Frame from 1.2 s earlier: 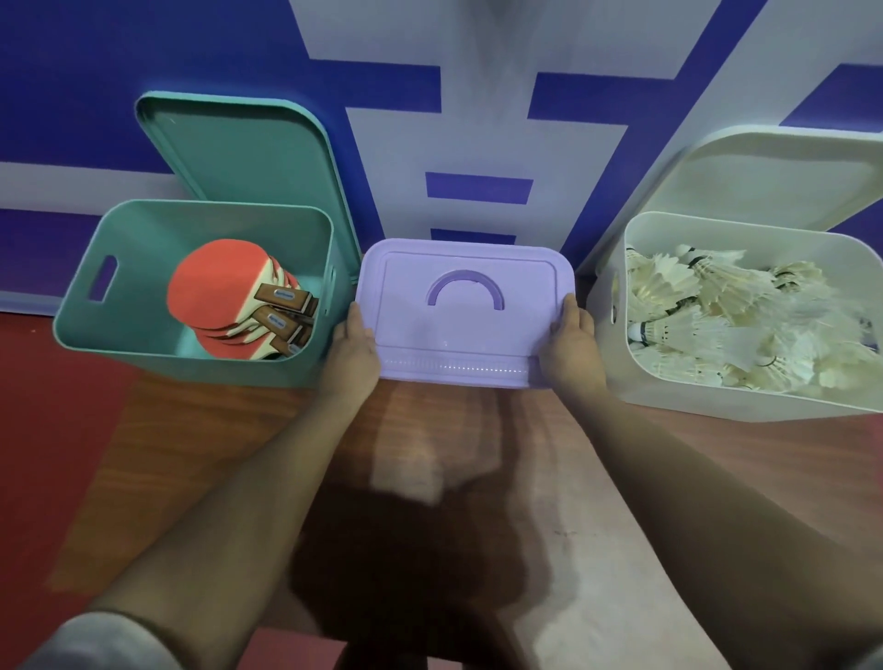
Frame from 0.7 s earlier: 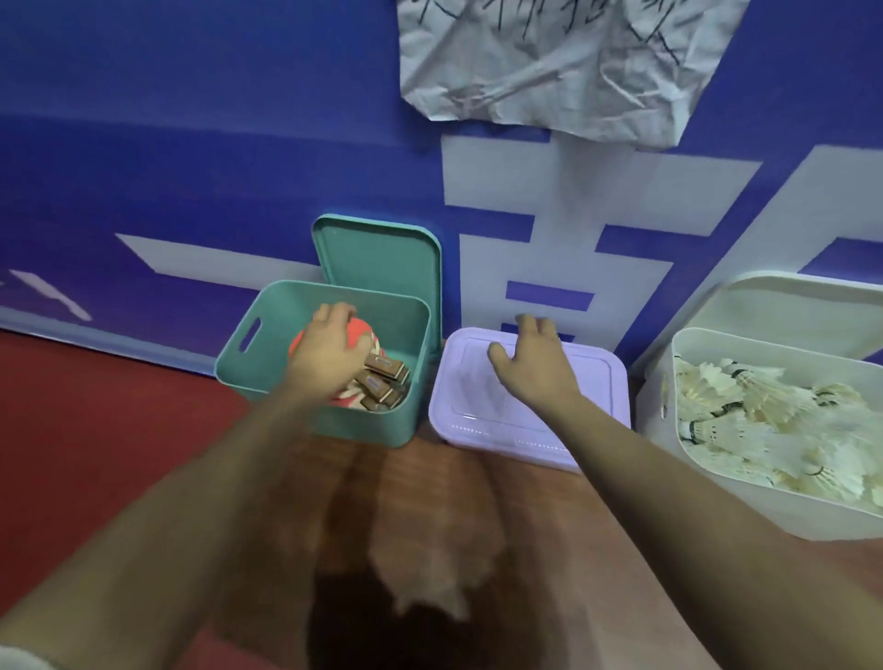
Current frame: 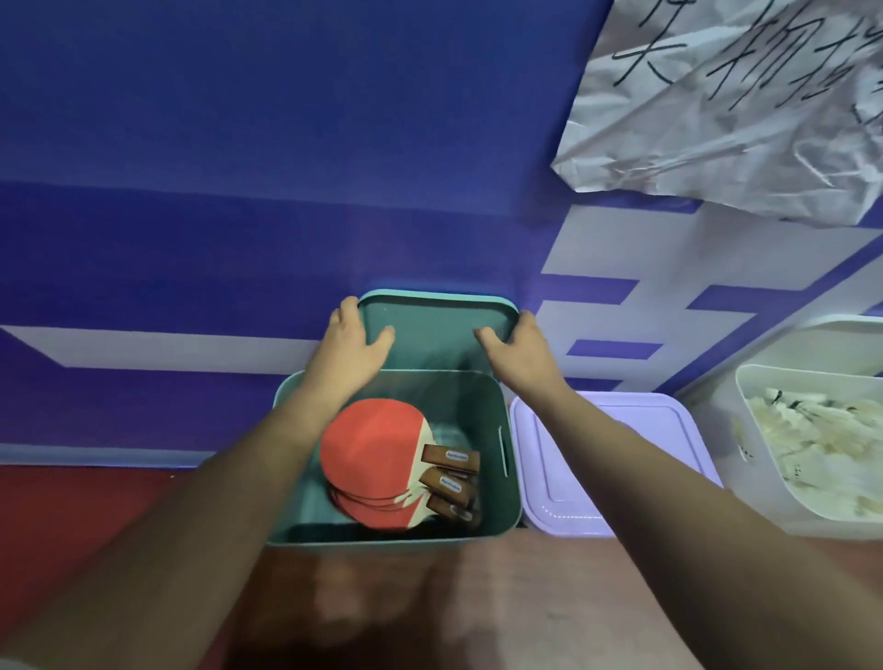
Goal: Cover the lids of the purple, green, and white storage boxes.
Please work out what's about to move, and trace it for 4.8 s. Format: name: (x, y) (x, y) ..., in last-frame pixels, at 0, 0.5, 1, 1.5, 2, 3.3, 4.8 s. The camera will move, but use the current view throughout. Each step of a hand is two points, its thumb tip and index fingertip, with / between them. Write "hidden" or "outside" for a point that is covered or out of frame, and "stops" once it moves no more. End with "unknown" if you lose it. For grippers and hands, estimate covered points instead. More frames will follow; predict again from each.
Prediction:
green box lid: (435, 345) (444, 315) (458, 402) (414, 450) (404, 455) (396, 448) (456, 442)
left hand: (389, 327)/(358, 305) (352, 272)/(365, 260) (513, 495)/(500, 451) (278, 486)/(255, 479) (255, 483)/(253, 471) (266, 480)/(261, 451) (840, 352)/(804, 326)
right hand: (481, 325)/(506, 329) (544, 268)/(544, 287) (568, 398)/(553, 384) (557, 451)/(545, 443) (522, 463)/(522, 457) (506, 460)/(509, 461) outside

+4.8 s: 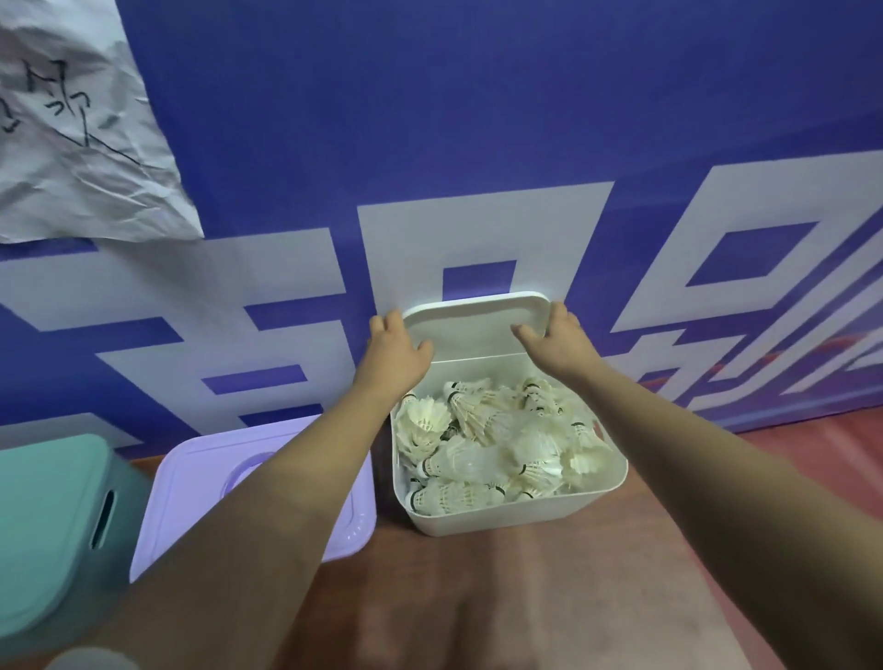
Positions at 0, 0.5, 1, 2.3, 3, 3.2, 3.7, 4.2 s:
white box lid: (476, 336) (470, 336) (482, 325) (496, 420) (492, 442) (494, 434) (496, 443) (491, 457)
left hand: (422, 343)/(400, 322) (406, 328)/(404, 328) (446, 302)/(458, 295) (399, 475)/(391, 470) (397, 488)/(402, 481) (404, 448)/(406, 435) (406, 454)/(402, 411) (442, 452)/(399, 416)
right hand: (515, 322)/(545, 307) (527, 290)/(547, 293) (549, 259)/(549, 297) (616, 403)/(611, 415) (611, 437)/(607, 427) (613, 425)/(610, 416) (605, 436)/(599, 410) (585, 431)/(590, 400)

